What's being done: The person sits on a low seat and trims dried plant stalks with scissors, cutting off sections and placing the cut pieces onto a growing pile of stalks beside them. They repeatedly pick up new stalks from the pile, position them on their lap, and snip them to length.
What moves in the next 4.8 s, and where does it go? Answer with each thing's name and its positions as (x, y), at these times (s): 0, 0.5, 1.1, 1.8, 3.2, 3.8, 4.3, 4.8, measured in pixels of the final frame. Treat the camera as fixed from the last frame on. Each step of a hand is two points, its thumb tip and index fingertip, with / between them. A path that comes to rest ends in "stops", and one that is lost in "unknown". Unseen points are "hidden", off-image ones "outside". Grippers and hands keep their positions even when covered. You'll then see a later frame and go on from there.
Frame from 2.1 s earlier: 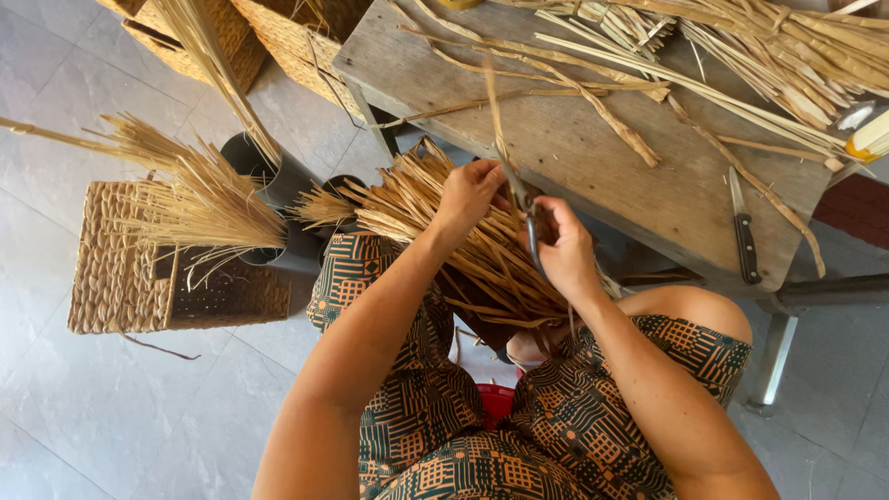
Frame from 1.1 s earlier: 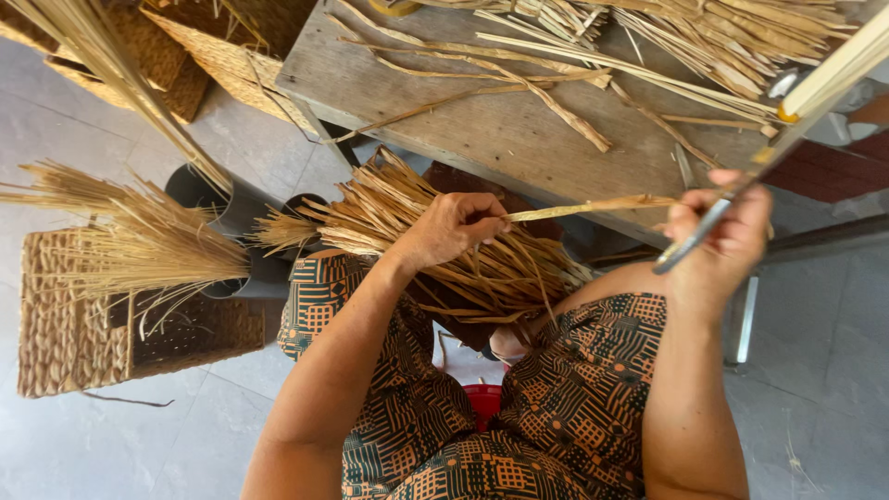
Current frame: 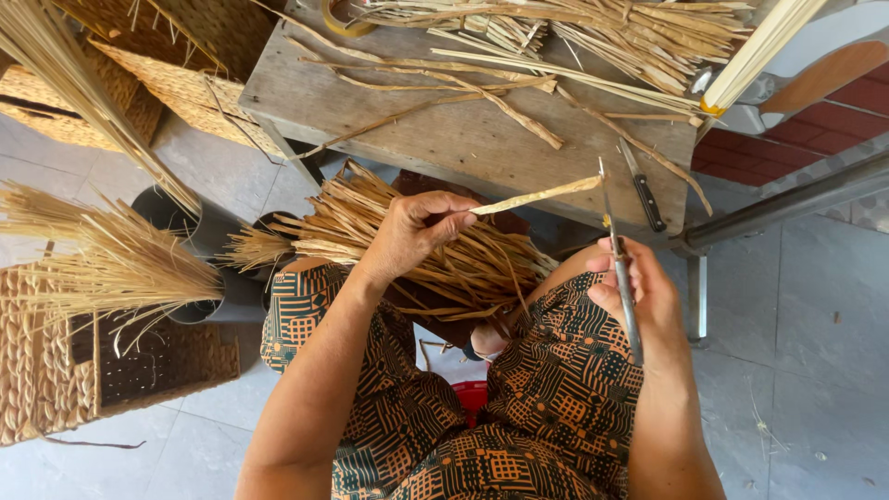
metal scissors: (617, 257) (628, 253) (493, 251) (448, 305) (618, 252) (779, 203) (624, 148) (465, 224)
slender dried stalk: (475, 211) (485, 222) (385, 223) (435, 329) (523, 274) (558, 170) (452, 100) (401, 65)
left hand: (470, 220)/(477, 208) (486, 226)/(490, 215) (298, 148)/(319, 147) (490, 230)/(494, 225) (517, 279)/(532, 277) (384, 172)/(387, 156) (367, 139)/(350, 113) (360, 156)/(363, 157)
right hand: (587, 288)/(606, 241) (601, 283)/(604, 264) (482, 270)/(495, 240) (468, 312)/(454, 281) (567, 275)/(595, 239) (758, 176)/(795, 164) (594, 143)/(605, 135) (485, 247)/(477, 216)

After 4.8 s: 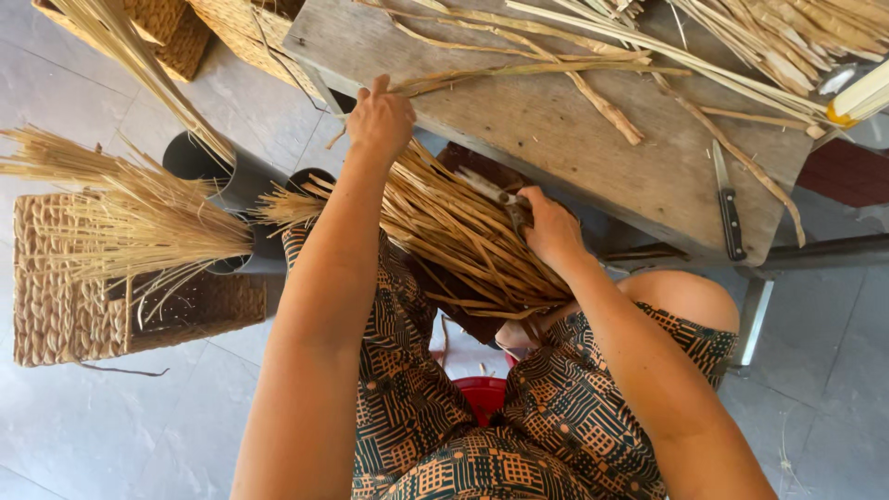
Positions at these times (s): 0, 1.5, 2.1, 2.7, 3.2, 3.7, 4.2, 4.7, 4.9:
metal scissors: (508, 203) (513, 283) (602, 290) (626, 317) (660, 319) (552, 285) (477, 292) (528, 322) (457, 354)
dried stalk with a wide flat end: hidden (488, 206) (487, 196) (540, 259) (535, 252) (483, 269) (432, 283) (434, 319) (428, 345)
left hand: (407, 114)/(411, 116) (469, 132)/(481, 131) (492, 209)/(510, 193) (548, 277)/(561, 258) (541, 267)/(550, 256) (491, 201)/(509, 210) (386, 153)/(402, 146) (432, 181)/(452, 180) (519, 243)/(544, 243)
right hand: (526, 231)/(523, 196) (516, 308)/(517, 265) (565, 331)/(593, 276) (592, 342)/(613, 301) (626, 341)/(629, 322) (504, 315)/(521, 279) (445, 321)/(455, 288) (512, 329)/(529, 309) (470, 348)/(465, 334)

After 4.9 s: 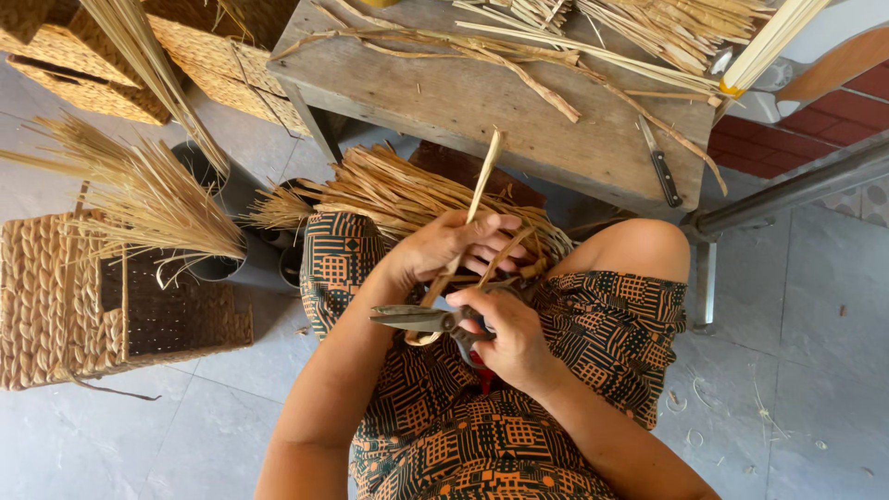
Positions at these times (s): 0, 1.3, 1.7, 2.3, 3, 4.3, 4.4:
metal scissors: (451, 322) (608, 261) (680, 251) (693, 258) (690, 260) (587, 255) (583, 256)
dried stalk with a wide flat end: (421, 333) (442, 322) (432, 290) (469, 44) (460, 41) stops
left hand: (493, 219)/(514, 222) (513, 237)/(518, 226) (374, 121)/(390, 125) (491, 37)/(469, 8) (394, 172)/(381, 176) (482, 213)/(500, 207) (486, 219)/(505, 218)
right hand: (462, 319)/(456, 299) (587, 279)/(583, 264) (656, 261)/(652, 248) (673, 265)/(665, 253) (662, 269)/(661, 253) (563, 294)/(581, 244) (556, 298)/(575, 243)

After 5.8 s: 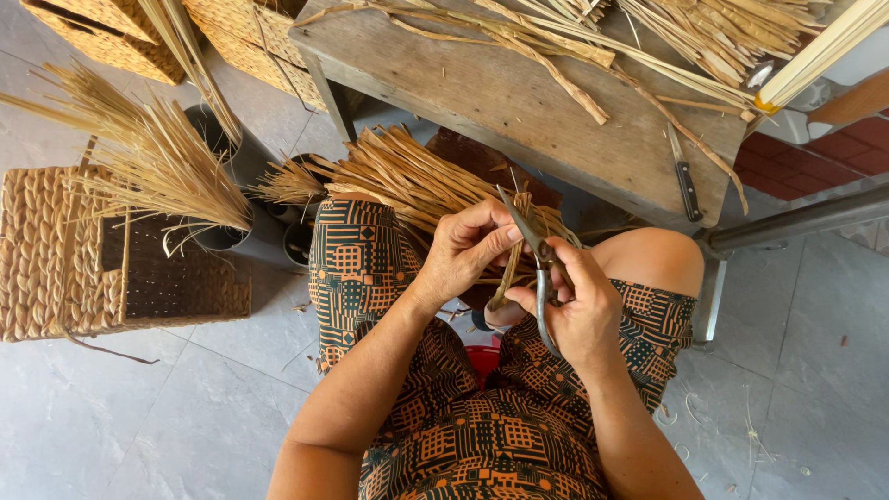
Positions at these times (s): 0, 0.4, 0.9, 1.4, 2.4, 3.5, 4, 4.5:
metal scissors: (539, 257) (543, 258) (522, 270) (541, 283) (599, 281) (604, 288) (830, 305) (792, 93)
long tan dried stalk: (507, 278) (509, 279) (508, 271) (441, 336) (443, 410) (511, 390) (611, 239) outside
left hand: (515, 230)/(520, 233) (521, 235)/(524, 240) (496, 243)/(503, 247) (316, 199)/(325, 175) (492, 277)/(509, 267) (546, 317)/(540, 303) (453, 252)/(463, 227) outside
right hand: (509, 291)/(547, 240) (517, 289)/(550, 242) (492, 297)/(510, 257) (537, 276)/(552, 259) (567, 312)/(583, 266) (551, 314)/(581, 275) (858, 288)/(841, 281) (758, 72)/(791, 72)

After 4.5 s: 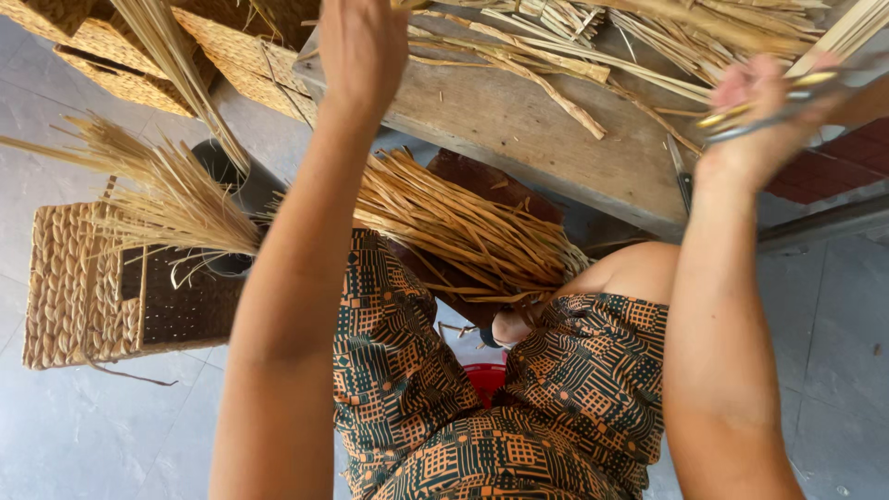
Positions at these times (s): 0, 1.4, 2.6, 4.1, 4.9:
metal scissors: (792, 100) (510, 190) (541, 229) (536, 258) (484, 286)
long tan dried stalk: (639, 4) (471, 42) stops
long curved dried stalk: hidden (436, 184) (483, 180) (454, 283) (428, 320)
left hand: (403, 31)/outside (433, 148)/(424, 156) (493, 173)/(499, 202) (363, 117)/(374, 130) (506, 200)/(521, 196)
right hand: (755, 82)/(789, 80) (506, 216)/(514, 189) (521, 253)/(529, 214) (529, 260)/(541, 232) (475, 296)/(483, 260)

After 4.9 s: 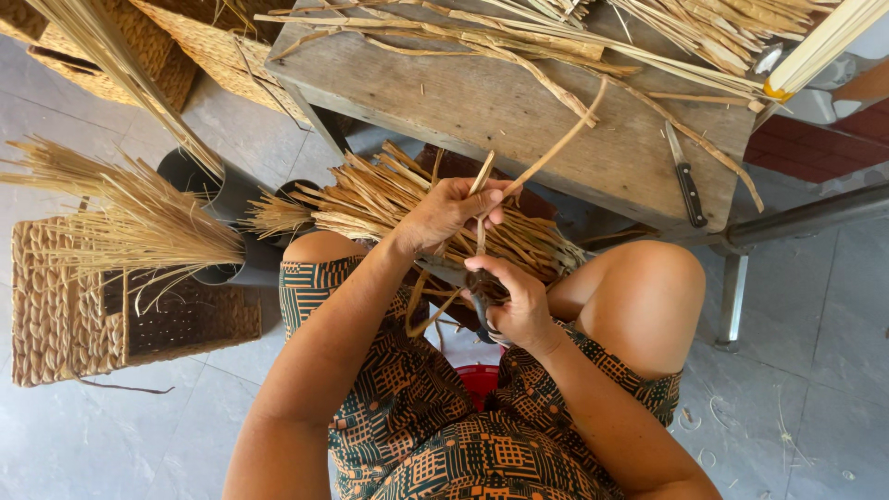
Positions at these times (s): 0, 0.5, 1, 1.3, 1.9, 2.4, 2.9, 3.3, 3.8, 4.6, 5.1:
metal scissors: (475, 285) (585, 231) (606, 234) (588, 234) (804, 208) (716, 118) (680, 132) (622, 144) (533, 202) (474, 240) (465, 275)
long curved dried stalk: (417, 322) (453, 241) (457, 227) (520, 243) (550, 142) (433, 61) stops
thin bent dried stalk: (435, 230) (435, 230) (435, 230) (435, 230) (435, 230) (435, 230) (405, 236) (451, 217) (430, 221) (456, 214) (437, 308)
left hand: (496, 193)/(514, 188) (486, 192)/(494, 184) (487, 201)/(496, 185) (519, 251)/(529, 228) (396, 120)/(399, 107) (417, 131)/(391, 113) (419, 179)/(412, 175) (447, 166)/(456, 164) (468, 184)/(472, 183) (355, 120)/(380, 122) (411, 163)/(425, 167)
right hand: (466, 295)/(472, 260) (559, 239)/(576, 213) (573, 235)/(585, 223) (535, 247)/(566, 218) (759, 178)/(809, 170) (668, 129)/(696, 117) (643, 149)/(658, 135) (584, 166)/(604, 139) (515, 231)/(524, 187) (461, 272)/(460, 235) (472, 259)/(470, 241)

